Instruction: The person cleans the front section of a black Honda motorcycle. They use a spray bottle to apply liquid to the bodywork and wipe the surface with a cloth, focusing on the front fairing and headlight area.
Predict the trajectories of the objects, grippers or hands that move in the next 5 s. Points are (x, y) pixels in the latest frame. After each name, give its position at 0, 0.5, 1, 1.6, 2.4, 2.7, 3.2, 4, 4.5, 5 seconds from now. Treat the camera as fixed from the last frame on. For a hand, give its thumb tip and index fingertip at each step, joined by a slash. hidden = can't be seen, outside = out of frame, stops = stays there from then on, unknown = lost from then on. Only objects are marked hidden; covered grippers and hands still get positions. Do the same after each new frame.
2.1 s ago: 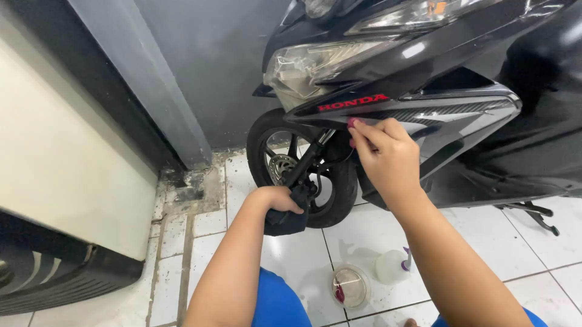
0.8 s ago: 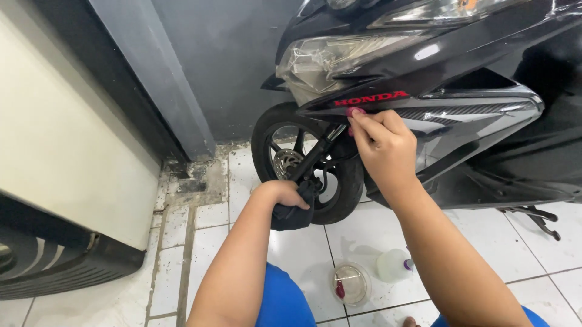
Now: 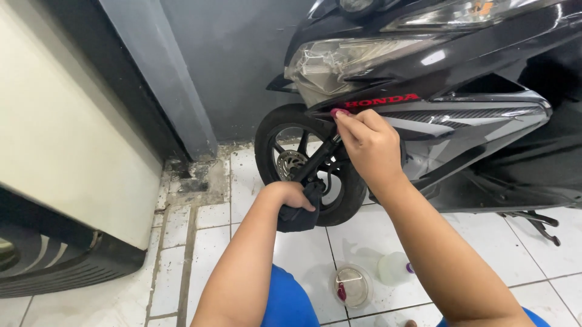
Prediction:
small magenta clay piece: (337, 113) (321, 112) (316, 111) (372, 194) (355, 276) (349, 284) (353, 280) hidden hidden hidden
left hand: (319, 211)/(302, 196) (319, 212)/(302, 196) (319, 213)/(301, 196) (318, 213)/(299, 199) (319, 214)/(297, 201) (323, 212)/(302, 200) (315, 210)/(303, 207) stops
right hand: (342, 117)/(340, 117) (327, 115)/(323, 117) (322, 114)/(317, 115) (375, 191)/(378, 178) (349, 274)/(350, 270) (348, 286)/(347, 285) (353, 290)/(347, 279) (355, 294)/(349, 278) (353, 290)/(348, 279) (350, 301)/(342, 282)

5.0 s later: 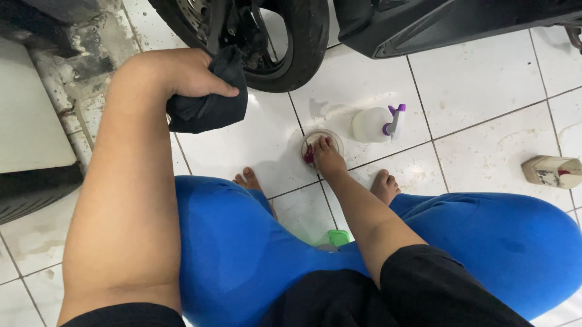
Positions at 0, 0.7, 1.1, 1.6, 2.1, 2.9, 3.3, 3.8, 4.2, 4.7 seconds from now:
black cloth: (210, 107) (208, 106) (212, 104) (210, 105) (210, 106) (226, 104) (230, 90) (175, 104) (179, 109) (191, 105)
small magenta clay piece: hidden hidden (325, 141) (344, 117) (434, 96) hidden hidden hidden hidden hidden
left hand: (237, 96)/(224, 87) (236, 95)/(222, 85) (245, 98)/(222, 77) (240, 103)/(215, 73) (238, 100)/(218, 68) (253, 101)/(229, 67) (239, 88)/(217, 60) (193, 89)/(171, 63) (201, 96)/(179, 65) (213, 94)/(190, 62)
right hand: (325, 160)/(316, 142) (323, 149)/(318, 138) (321, 140)/(323, 138) (341, 111)/(337, 108) (435, 88)/(414, 69) unknown

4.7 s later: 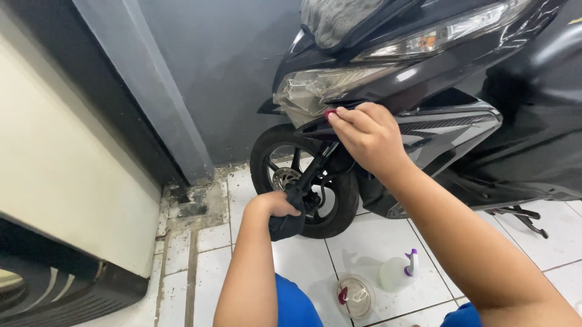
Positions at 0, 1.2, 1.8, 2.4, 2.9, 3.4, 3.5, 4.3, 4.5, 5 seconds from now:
small magenta clay piece: (329, 114) (305, 132) (294, 131) (308, 128) (342, 97) (340, 85) (336, 78) (343, 69) (332, 78) (336, 70)
right hand: (333, 118)/(333, 117) (311, 134)/(310, 138) (300, 135)/(300, 137) (313, 133)/(313, 133) (347, 101)/(343, 105) (343, 88)/(340, 90) (340, 81)/(336, 82) (348, 70)/(348, 70) (336, 79)/(337, 80) (339, 72)/(341, 74)

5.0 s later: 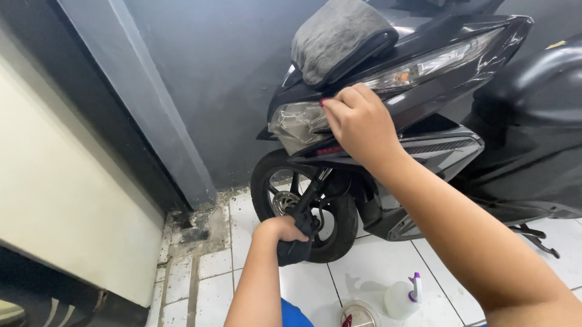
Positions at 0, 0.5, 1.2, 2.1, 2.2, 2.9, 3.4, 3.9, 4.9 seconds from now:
small magenta clay piece: (323, 103) (337, 100) (335, 94) (361, 89) (364, 85) (368, 80) (377, 78) (399, 64) (399, 63)
right hand: (325, 104)/(328, 106) (341, 103)/(342, 106) (339, 98)/(341, 100) (366, 95)/(362, 95) (368, 90)/(364, 91) (372, 84)/(368, 83) (381, 82)/(377, 81) (403, 69)/(400, 67) (401, 65)/(399, 67)

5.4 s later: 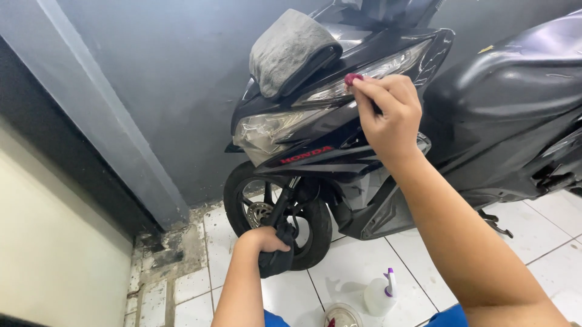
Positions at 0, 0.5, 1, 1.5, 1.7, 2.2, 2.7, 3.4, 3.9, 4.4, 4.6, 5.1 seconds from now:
small magenta clay piece: (352, 80) (348, 87) (358, 68) (378, 64) (381, 56) (389, 63) (385, 60) (415, 56) (425, 42) (420, 49) (429, 36) (425, 46)
right hand: (357, 83)/(354, 83) (350, 87)/(347, 88) (363, 71)/(359, 66) (380, 69)/(379, 62) (385, 58)/(383, 55) (393, 68)/(391, 65) (386, 64)/(386, 63) (417, 58)/(415, 62) (430, 45)/(424, 41) (424, 53)/(419, 51) (434, 41)/(428, 36) (424, 54)/(418, 52)

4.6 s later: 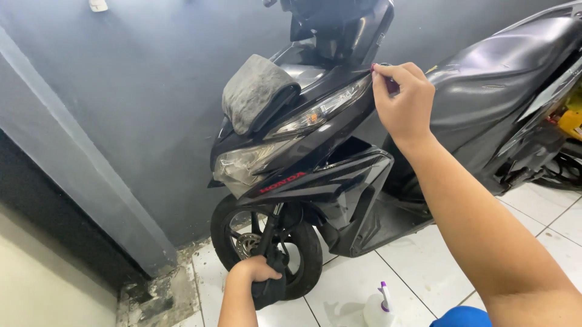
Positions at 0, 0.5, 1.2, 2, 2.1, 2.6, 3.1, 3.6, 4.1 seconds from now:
black cloth: (269, 288) (269, 287) (267, 288) (267, 289) (267, 289) (263, 293) (261, 295) (258, 299) (262, 296)
small magenta clay piece: (374, 68) (381, 73) (390, 69) (377, 92) (383, 90) (364, 183) (344, 269) outside outside
left hand: (282, 274)/(266, 265) (284, 273)/(268, 269) (282, 274)/(267, 268) (282, 277)/(263, 266) (282, 276)/(263, 266) (282, 279)/(263, 273) (285, 280)/(259, 273) (282, 283)/(258, 281) (285, 280)/(264, 279)
right hand: (378, 71)/(372, 68) (372, 82)/(367, 81) (377, 75)/(373, 72) (365, 97)/(362, 92) (372, 94)/(367, 91) (371, 190)/(368, 179) (354, 279)/(347, 276) outside outside

